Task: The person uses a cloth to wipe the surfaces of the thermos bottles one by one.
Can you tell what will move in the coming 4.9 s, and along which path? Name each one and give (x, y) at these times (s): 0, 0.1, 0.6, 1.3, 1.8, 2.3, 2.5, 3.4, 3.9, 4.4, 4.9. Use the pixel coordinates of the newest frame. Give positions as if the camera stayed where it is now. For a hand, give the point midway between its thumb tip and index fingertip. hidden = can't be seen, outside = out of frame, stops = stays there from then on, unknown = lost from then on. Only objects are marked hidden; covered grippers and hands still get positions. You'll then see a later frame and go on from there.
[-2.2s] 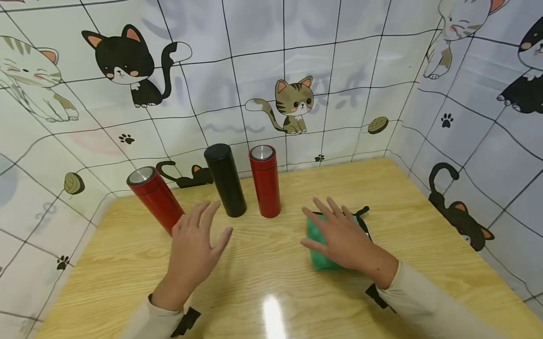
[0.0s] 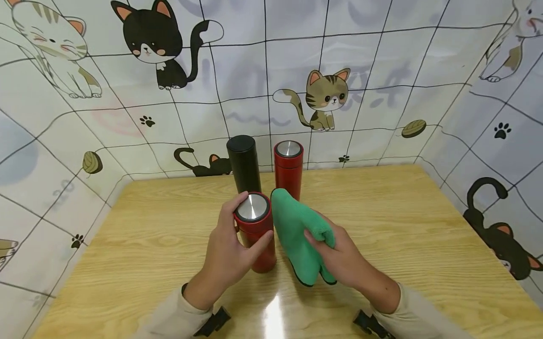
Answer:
green cloth: (301, 235) (301, 236) (296, 238) (297, 240) (297, 241) (297, 242) (297, 246) (298, 244) (297, 245) (297, 244) (299, 241)
left hand: (261, 214) (265, 215) (266, 216) (265, 216) (267, 216) (267, 218) (267, 217) (267, 213) (266, 213) (266, 215) (273, 214)
right hand: (304, 221) (301, 222) (294, 227) (294, 230) (295, 230) (294, 231) (291, 232) (293, 230) (294, 231) (293, 230) (296, 226)

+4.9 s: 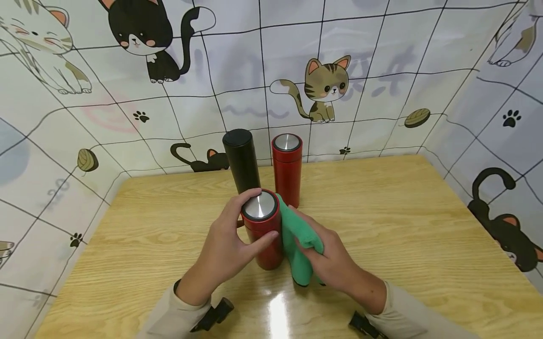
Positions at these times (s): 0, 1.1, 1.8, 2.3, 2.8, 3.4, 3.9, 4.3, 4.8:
red thermos bottle: (265, 230) (270, 235) (268, 237) (270, 238) stops
left hand: (271, 212) (277, 216) (274, 219) (280, 217) (277, 222) stops

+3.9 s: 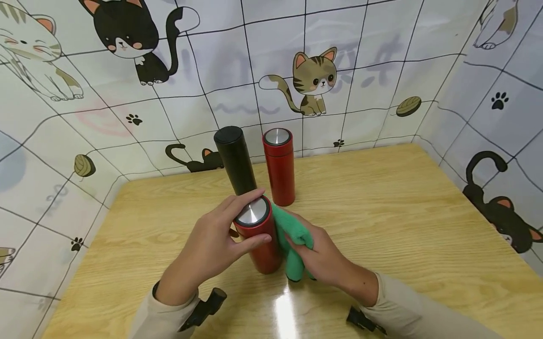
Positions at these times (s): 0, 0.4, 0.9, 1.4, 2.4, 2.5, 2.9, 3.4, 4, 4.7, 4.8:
red thermos bottle: (260, 235) (259, 234) (262, 234) (259, 236) (237, 239) (236, 238) (231, 236) (228, 238) (228, 237) (247, 212) (245, 213)
green cloth: (293, 240) (292, 240) (292, 236) (291, 238) (294, 225) (291, 226) (289, 227) (287, 226) (292, 232) (288, 249) (289, 248)
left hand: (269, 215) (267, 214) (267, 214) (266, 220) (265, 230) (266, 230) (260, 228) (260, 230) (255, 224) (260, 205) (258, 204)
right hand: (284, 221) (283, 222) (284, 222) (284, 222) (297, 220) (297, 225) (294, 227) (293, 227) (291, 218) (283, 225) (284, 225)

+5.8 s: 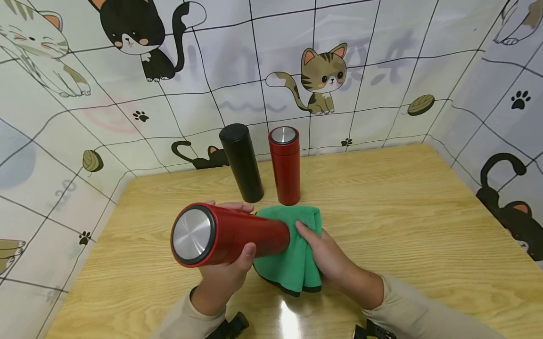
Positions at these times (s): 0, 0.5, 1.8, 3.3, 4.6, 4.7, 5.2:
red thermos bottle: (231, 235) (206, 196) (195, 182) stops
black thermos bottle: (242, 163) (242, 163) (242, 163) (259, 210) (271, 225) stops
green cloth: (291, 249) (294, 239) (300, 230) (308, 222) (309, 236) (310, 230) (309, 238)
left hand: (236, 219) (210, 181) (240, 173) (256, 192) (276, 215) stops
right hand: (292, 224) (299, 219) (306, 210) (314, 213) (299, 216) (303, 213) (297, 222)

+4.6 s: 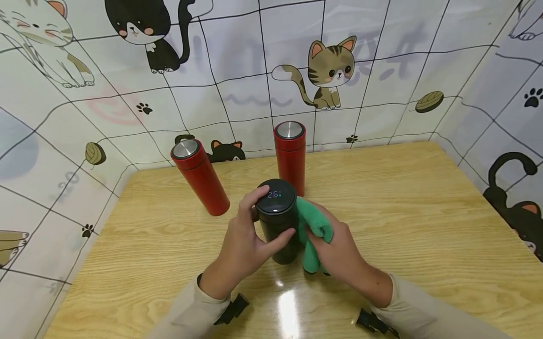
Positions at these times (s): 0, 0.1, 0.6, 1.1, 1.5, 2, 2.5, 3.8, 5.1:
black thermos bottle: (279, 221) (279, 221) (279, 221) (279, 220) (279, 220) (275, 223) (274, 224) (271, 225) (274, 236)
left hand: (281, 211) (281, 211) (282, 210) (281, 210) (282, 209) (280, 210) (278, 211) (277, 213) (285, 224)

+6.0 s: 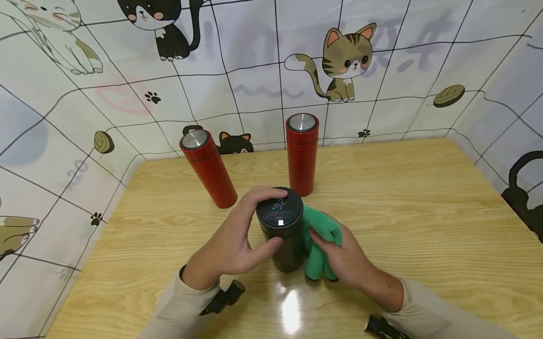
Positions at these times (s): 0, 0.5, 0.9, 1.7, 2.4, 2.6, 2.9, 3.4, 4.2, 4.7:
black thermos bottle: (283, 229) (284, 229) (288, 227) (251, 224) (247, 234) (245, 232) (248, 236) (268, 213) (259, 223) (256, 224)
green cloth: (322, 241) (321, 242) (325, 238) (323, 221) (310, 228) (310, 228) (311, 228) (318, 235) (313, 242) (312, 242)
left hand: (287, 216) (294, 218) (300, 214) (284, 213) (282, 222) (281, 221) (281, 224) (282, 206) (268, 209) (265, 209)
right hand: (308, 219) (308, 219) (314, 214) (324, 217) (316, 231) (315, 229) (319, 228) (318, 218) stops

